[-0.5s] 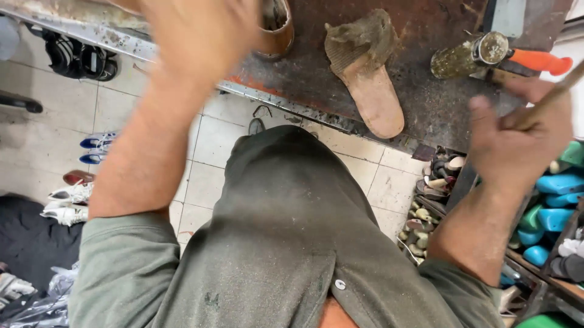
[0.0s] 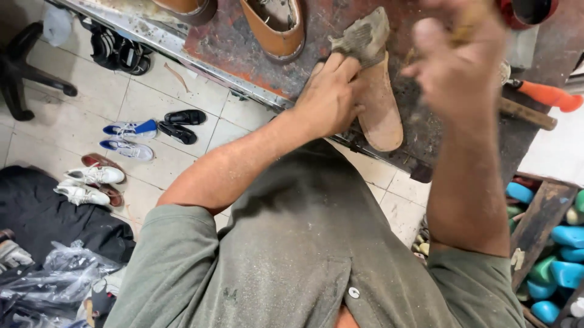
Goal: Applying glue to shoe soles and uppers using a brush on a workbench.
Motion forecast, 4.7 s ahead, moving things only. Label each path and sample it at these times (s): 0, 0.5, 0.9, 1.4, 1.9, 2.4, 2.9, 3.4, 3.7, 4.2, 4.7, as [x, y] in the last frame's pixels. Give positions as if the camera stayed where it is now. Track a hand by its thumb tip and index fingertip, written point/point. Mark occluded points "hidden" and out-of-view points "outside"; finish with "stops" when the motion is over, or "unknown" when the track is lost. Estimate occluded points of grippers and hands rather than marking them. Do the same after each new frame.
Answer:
wooden-handled glue brush: [467, 23] [555, 165] [534, 114] [505, 43] [542, 48] outside outside outside outside outside [525, 133]
small glue-crusted bottle: [458, 83] [458, 83] [458, 83] [476, 83] [467, 127] [430, 140] [444, 72] [448, 66] [447, 66] [436, 77] [436, 77]
round glue-stained bottle cap: [483, 74] [483, 74] [483, 74] [505, 81] [529, 90] outside [461, 43] stops
worn tan insole with torn toe: [374, 80] [362, 79] [363, 75] [365, 69] stops
brown leather shoe: [274, 23] [274, 23] [274, 23] [274, 23] [274, 23] [274, 23] [274, 23] [274, 23] [274, 23] [274, 23] [280, 34]
left hand: [362, 112]/[357, 90] [355, 108]/[355, 15] unknown
right hand: [426, 16]/outside outside/[576, 132] unknown

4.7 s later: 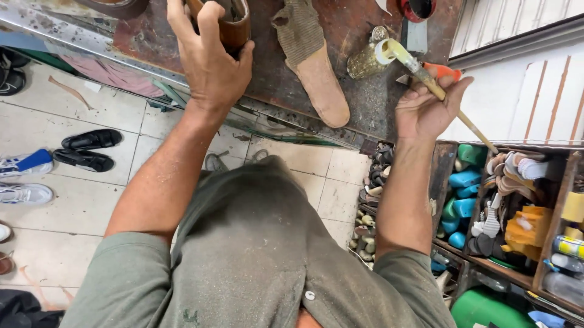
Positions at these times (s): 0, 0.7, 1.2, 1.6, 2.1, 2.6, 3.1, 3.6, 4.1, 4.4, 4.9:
wooden-handled glue brush: [443, 96] [450, 79] [446, 85] [387, 70] [206, 49] [213, 38] [203, 32] [214, 42] [221, 28] [224, 35] [225, 49]
brown leather shoe: [226, 20] [216, 44] [211, 33] [207, 24] [187, 5] outside outside outside outside [193, 10] outside
left hand: [250, 38]/[220, 9] [237, 59]/[189, 13] unknown
right hand: [467, 80]/[445, 79] [445, 69]/[443, 77] [457, 76]/[448, 77] [407, 81]/[392, 77] [188, 51]/[181, 31] [195, 29]/[193, 31] outside [176, 5]/[190, 4] [205, 18]/[217, 34] [207, 26]/[213, 36] outside/[196, 5]

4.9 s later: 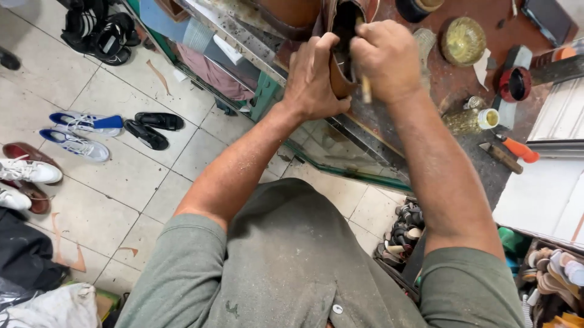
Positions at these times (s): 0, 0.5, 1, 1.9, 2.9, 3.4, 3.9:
wooden-handled glue brush: [365, 84] [383, 104] [424, 102] [420, 76] [402, 96] [406, 72] hidden
brown leather shoe: [347, 35] [348, 39] [348, 47] [350, 83] [352, 68] [353, 79] [349, 77]
left hand: [347, 97]/[334, 40] [347, 97]/[331, 39] [348, 97]/[332, 43] [346, 123]/[329, 84] [342, 130]/[336, 62] [343, 127]/[336, 66] [343, 126]/[334, 62]
right hand: [352, 41]/[359, 48] [375, 90]/[373, 96] [398, 92]/[395, 96] [390, 73]/[408, 72] [358, 77]/[360, 84] [364, 71]/[374, 79] unknown

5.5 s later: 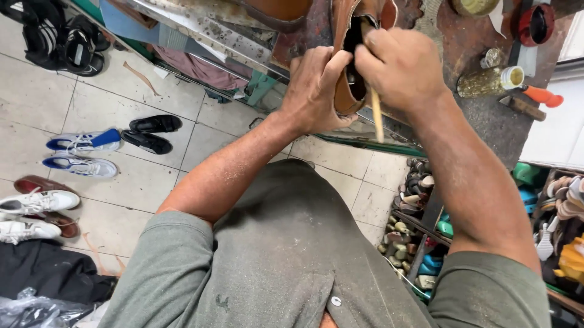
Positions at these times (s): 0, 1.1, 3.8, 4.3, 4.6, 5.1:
wooden-handled glue brush: [374, 91] [527, 171] hidden [498, 99] stops
worn tan insole with torn toe: [431, 23] [431, 23] [449, 113] [446, 98] [455, 77] [469, 72]
brown leather shoe: [356, 41] [349, 74] hidden hidden hidden [396, 80]
left hand: [362, 114]/[346, 53] [411, 152]/[453, 138] unknown
right hand: [358, 49]/[376, 64] [548, 148]/outside [464, 95]/[475, 89] [418, 98]/[487, 45] [453, 84]/[470, 81] [478, 46]/[471, 16]

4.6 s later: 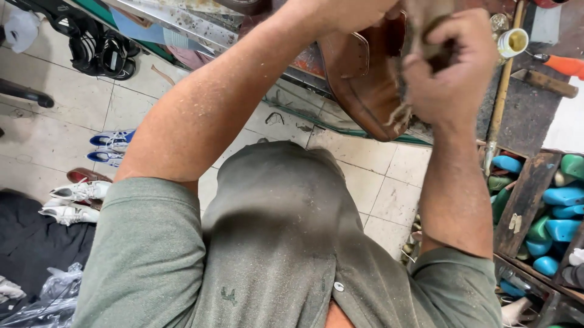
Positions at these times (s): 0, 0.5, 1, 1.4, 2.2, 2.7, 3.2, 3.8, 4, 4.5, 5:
worn tan insole with torn toe: [418, 46] [417, 41] [380, 62] [366, 82] [366, 91] [365, 53] [360, 96] [360, 65] [357, 63] [351, 76] hidden
brown leather shoe: hidden [365, 57] [349, 50] [339, 43] [347, 48] [354, 49] [345, 57] [357, 51] [357, 50] [347, 50] [345, 46]
right hand: [423, 55]/[437, 50] [420, 5]/outside [360, 42]/[355, 41] [346, 25]/[342, 33] [344, 35]/[348, 38] [386, 35]/[371, 23] [359, 48]/[364, 55] [393, 64]/[377, 52] [376, 71]/[373, 66] [345, 85]/[344, 64] [321, 74]/[348, 60]

